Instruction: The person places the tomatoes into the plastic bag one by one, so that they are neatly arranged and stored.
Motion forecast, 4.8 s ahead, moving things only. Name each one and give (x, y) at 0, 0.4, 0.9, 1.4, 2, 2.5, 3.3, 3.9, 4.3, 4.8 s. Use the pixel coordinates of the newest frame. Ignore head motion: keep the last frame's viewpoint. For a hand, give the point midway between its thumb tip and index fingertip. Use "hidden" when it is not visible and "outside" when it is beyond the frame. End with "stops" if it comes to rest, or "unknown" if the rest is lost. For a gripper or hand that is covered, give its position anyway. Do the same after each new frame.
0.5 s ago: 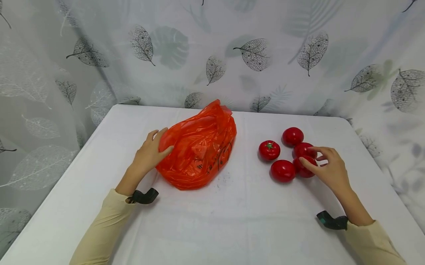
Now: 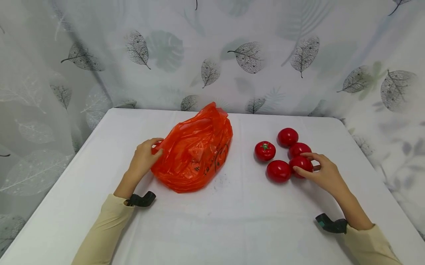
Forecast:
red tomato: (301, 166) (300, 167) (301, 163) (299, 159) (288, 151) (271, 150) (240, 155) (222, 157) (211, 158) (203, 163)
right hand: (302, 163) (301, 163) (302, 159) (302, 154) (292, 146) (275, 144) (242, 151) (221, 154) (210, 155) (201, 162)

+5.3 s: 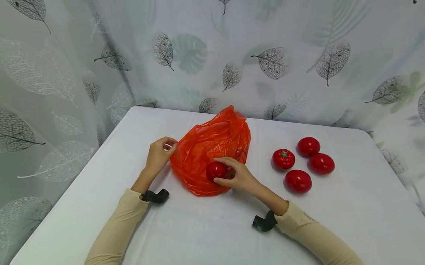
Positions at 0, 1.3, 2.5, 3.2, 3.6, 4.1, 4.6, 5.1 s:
red tomato: (297, 182) (297, 182) (297, 182) (298, 182) (298, 181) (295, 180) (284, 180) (268, 175)
right hand: (216, 171) (242, 175) (298, 178) (298, 178) (297, 180) (295, 178) (285, 177) (269, 171)

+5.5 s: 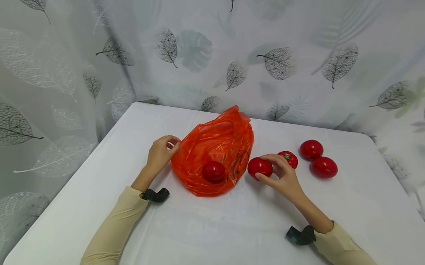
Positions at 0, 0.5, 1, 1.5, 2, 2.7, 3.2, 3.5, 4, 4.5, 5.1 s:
red tomato: (260, 169) (248, 161) (238, 157) (229, 156) (225, 158) stops
right hand: (262, 166) (250, 158) (239, 155) (230, 153) (230, 155) (234, 156) (245, 157) (253, 158) (268, 159) (286, 159) (292, 157)

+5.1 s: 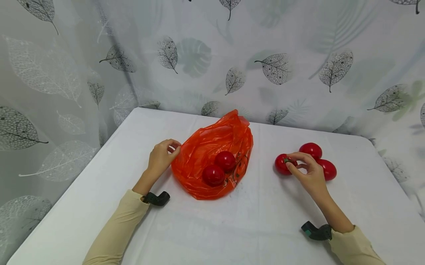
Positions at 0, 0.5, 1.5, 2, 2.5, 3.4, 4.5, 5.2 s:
red tomato with green stem: (286, 164) (286, 164) (282, 163) (272, 155) (258, 151) (247, 145) (241, 145) (238, 147)
right hand: (290, 159) (290, 160) (286, 159) (276, 152) (261, 147) (250, 142) (243, 142) (241, 145)

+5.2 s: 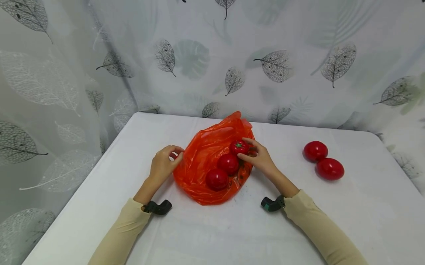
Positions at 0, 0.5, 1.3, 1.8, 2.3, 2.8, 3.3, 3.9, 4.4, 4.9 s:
right hand: (242, 146) (249, 148) (275, 157) (289, 158) (303, 161) (312, 166) (331, 166) (338, 166) (348, 161) (338, 164)

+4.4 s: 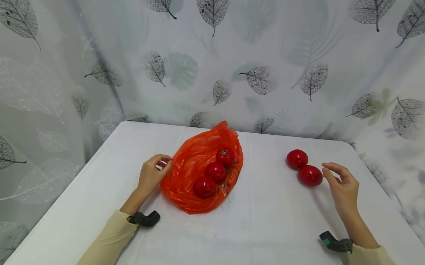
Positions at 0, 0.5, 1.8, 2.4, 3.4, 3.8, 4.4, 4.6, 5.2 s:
red tomato: (310, 176) (311, 175) (310, 175) (308, 172) (278, 166) (266, 164) (252, 160) (248, 159) (231, 159)
right hand: (325, 166) (317, 169) (317, 173) (315, 170) (285, 164) (272, 162) (259, 157) (254, 156) (236, 157)

